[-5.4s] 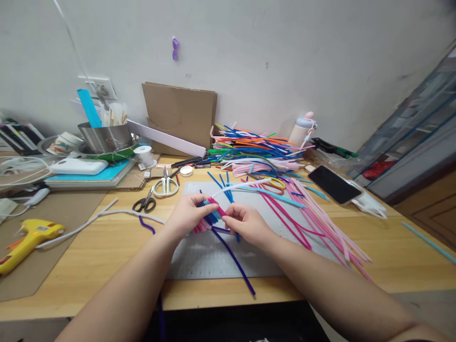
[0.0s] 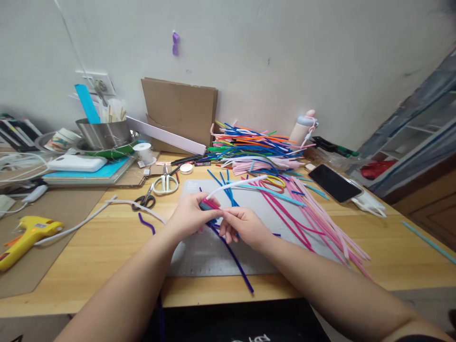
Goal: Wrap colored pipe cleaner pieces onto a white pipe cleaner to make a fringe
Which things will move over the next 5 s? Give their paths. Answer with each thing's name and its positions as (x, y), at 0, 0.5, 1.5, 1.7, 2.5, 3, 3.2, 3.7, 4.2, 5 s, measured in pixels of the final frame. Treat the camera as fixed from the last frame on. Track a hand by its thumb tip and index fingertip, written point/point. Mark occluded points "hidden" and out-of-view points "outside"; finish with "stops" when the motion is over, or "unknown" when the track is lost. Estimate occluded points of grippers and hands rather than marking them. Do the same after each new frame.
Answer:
white pipe cleaner with multicolored fringe: (204, 216) (206, 214) (203, 217) (204, 220) (203, 219) (208, 233) (208, 229) (206, 220) stops
left hand: (223, 211)/(217, 210) (217, 201)/(214, 205) (215, 199)/(214, 202) (218, 201)/(216, 205) (216, 198)/(216, 202) (226, 218)/(223, 223) (224, 211)/(220, 218) (218, 202)/(218, 205) stops
right hand: (222, 212)/(216, 222) (224, 208)/(220, 218) (228, 206)/(223, 214) (223, 211)/(223, 218) (223, 212)/(223, 221) (225, 211)/(225, 211) (225, 212)/(224, 213) (221, 217)/(225, 229) (221, 217)/(225, 231) (232, 233)/(237, 243)

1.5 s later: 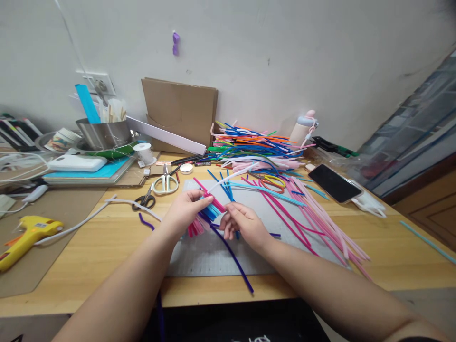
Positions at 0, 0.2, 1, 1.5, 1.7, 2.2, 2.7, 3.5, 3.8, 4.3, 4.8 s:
white pipe cleaner with multicolored fringe: (203, 218) (204, 220) (203, 219) (208, 233) (208, 229) (206, 220) (206, 221) (205, 220) (211, 223) stops
left hand: (215, 199)/(214, 203) (218, 202)/(216, 205) (216, 198)/(216, 203) (226, 218)/(223, 223) (224, 211)/(220, 218) (218, 202)/(217, 205) (217, 201)/(217, 205) (218, 202)/(216, 208) (225, 211)/(223, 217) (225, 214)/(223, 218) (224, 216)/(224, 216)
right hand: (228, 206)/(223, 214) (223, 211)/(223, 219) (223, 212)/(223, 221) (225, 212)/(225, 211) (225, 212)/(224, 213) (221, 217)/(225, 229) (221, 218)/(225, 231) (232, 233)/(237, 243) (230, 210)/(224, 207) (225, 213)/(225, 213) (225, 213)/(226, 214)

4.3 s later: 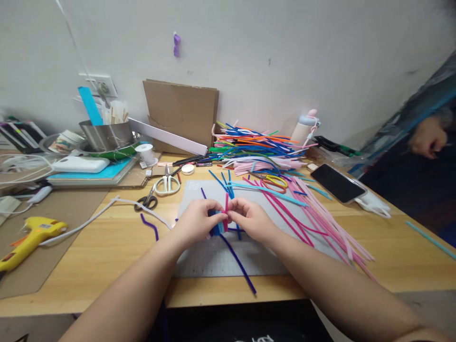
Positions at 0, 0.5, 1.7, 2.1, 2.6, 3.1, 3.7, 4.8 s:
white pipe cleaner with multicolored fringe: (213, 226) (213, 227) (209, 234) (209, 233) (207, 229) (206, 228) (208, 224) (210, 235)
left hand: (227, 215)/(225, 219) (226, 216)/(226, 217) (224, 218)/(225, 222) (224, 217)/(225, 217) (223, 211)/(219, 212) (221, 208)/(218, 209) (222, 207)/(221, 207) (226, 220)/(223, 227)
right hand: (227, 213)/(227, 213) (227, 213)/(228, 214) (226, 217)/(228, 216) (225, 215)/(228, 213) (226, 226)/(223, 217) (222, 227)/(226, 233) (220, 224)/(227, 231) (224, 221)/(228, 217)

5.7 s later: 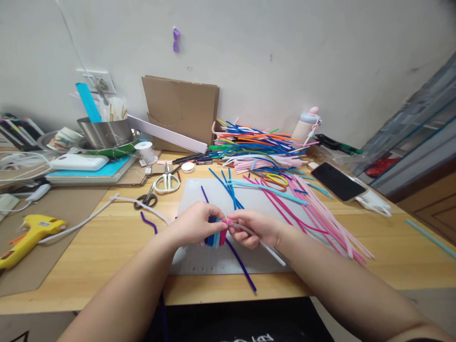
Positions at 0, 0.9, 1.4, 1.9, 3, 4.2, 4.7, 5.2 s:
white pipe cleaner with multicolored fringe: (212, 237) (212, 239) (211, 238) (211, 237) (212, 230) (210, 229) (211, 224) (213, 225)
scissors with yellow and orange handles: (271, 178) (271, 178) (271, 178) (271, 178) (271, 178) (271, 178) (267, 174) (277, 166)
left hand: (227, 225)/(225, 228) (226, 227)/(225, 229) (226, 223)/(223, 228) (226, 223)/(223, 227) (226, 218)/(226, 222) (225, 213)/(224, 216) (224, 208)/(220, 213) (225, 212)/(221, 218)
right hand: (227, 219)/(235, 231) (228, 229)/(233, 228) (227, 226)/(230, 231) (230, 226)/(228, 229) (225, 214)/(227, 219) (237, 200)/(237, 196) (272, 185)/(271, 183) (272, 166)/(276, 173)

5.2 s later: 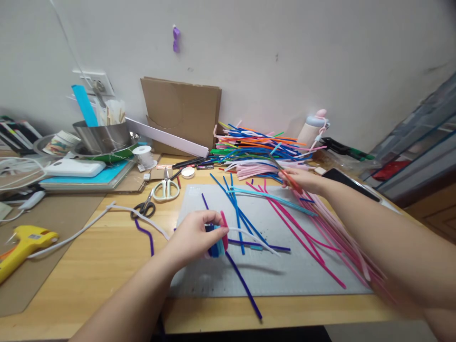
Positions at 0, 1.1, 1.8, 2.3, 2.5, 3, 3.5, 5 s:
white pipe cleaner with multicolored fringe: (214, 243) (214, 256) (215, 244) (211, 261) (210, 260) (211, 260) (212, 244) (222, 241)
scissors with yellow and orange handles: (284, 174) (255, 237) (244, 224) (251, 236) (250, 236) (251, 237) (274, 193) (281, 199)
left hand: (228, 229)/(224, 234) (229, 241)/(229, 246) (229, 230)/(231, 225) (231, 244)/(230, 248) (230, 244)/(229, 248) (230, 242)/(229, 248) (225, 228)/(224, 232) (232, 226)/(231, 227)
right hand: (278, 173)/(282, 180) (259, 250)/(263, 236) (247, 246)/(260, 235) (254, 248)/(261, 239) (254, 247)/(259, 240) (249, 255)/(258, 245) (271, 196)/(283, 199) (233, 228)/(232, 230)

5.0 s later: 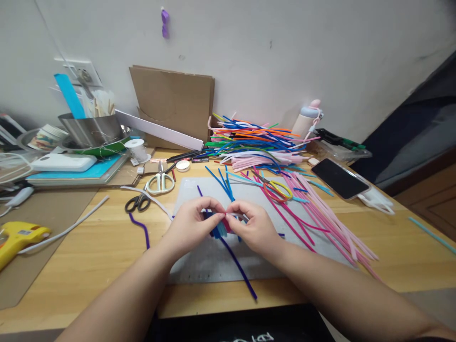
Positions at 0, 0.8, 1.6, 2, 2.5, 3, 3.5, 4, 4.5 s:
white pipe cleaner with multicolored fringe: (215, 229) (217, 229) (217, 224) (212, 232) (212, 234) (211, 235) (212, 236) (204, 231) (204, 230)
left hand: (225, 214)/(224, 216) (223, 213)/(227, 215) (224, 211)/(223, 207) (222, 219)/(223, 220) (220, 221)/(223, 223) (224, 217)/(224, 218) (223, 216)/(223, 216) (213, 214)/(210, 221) (185, 211)/(185, 218)

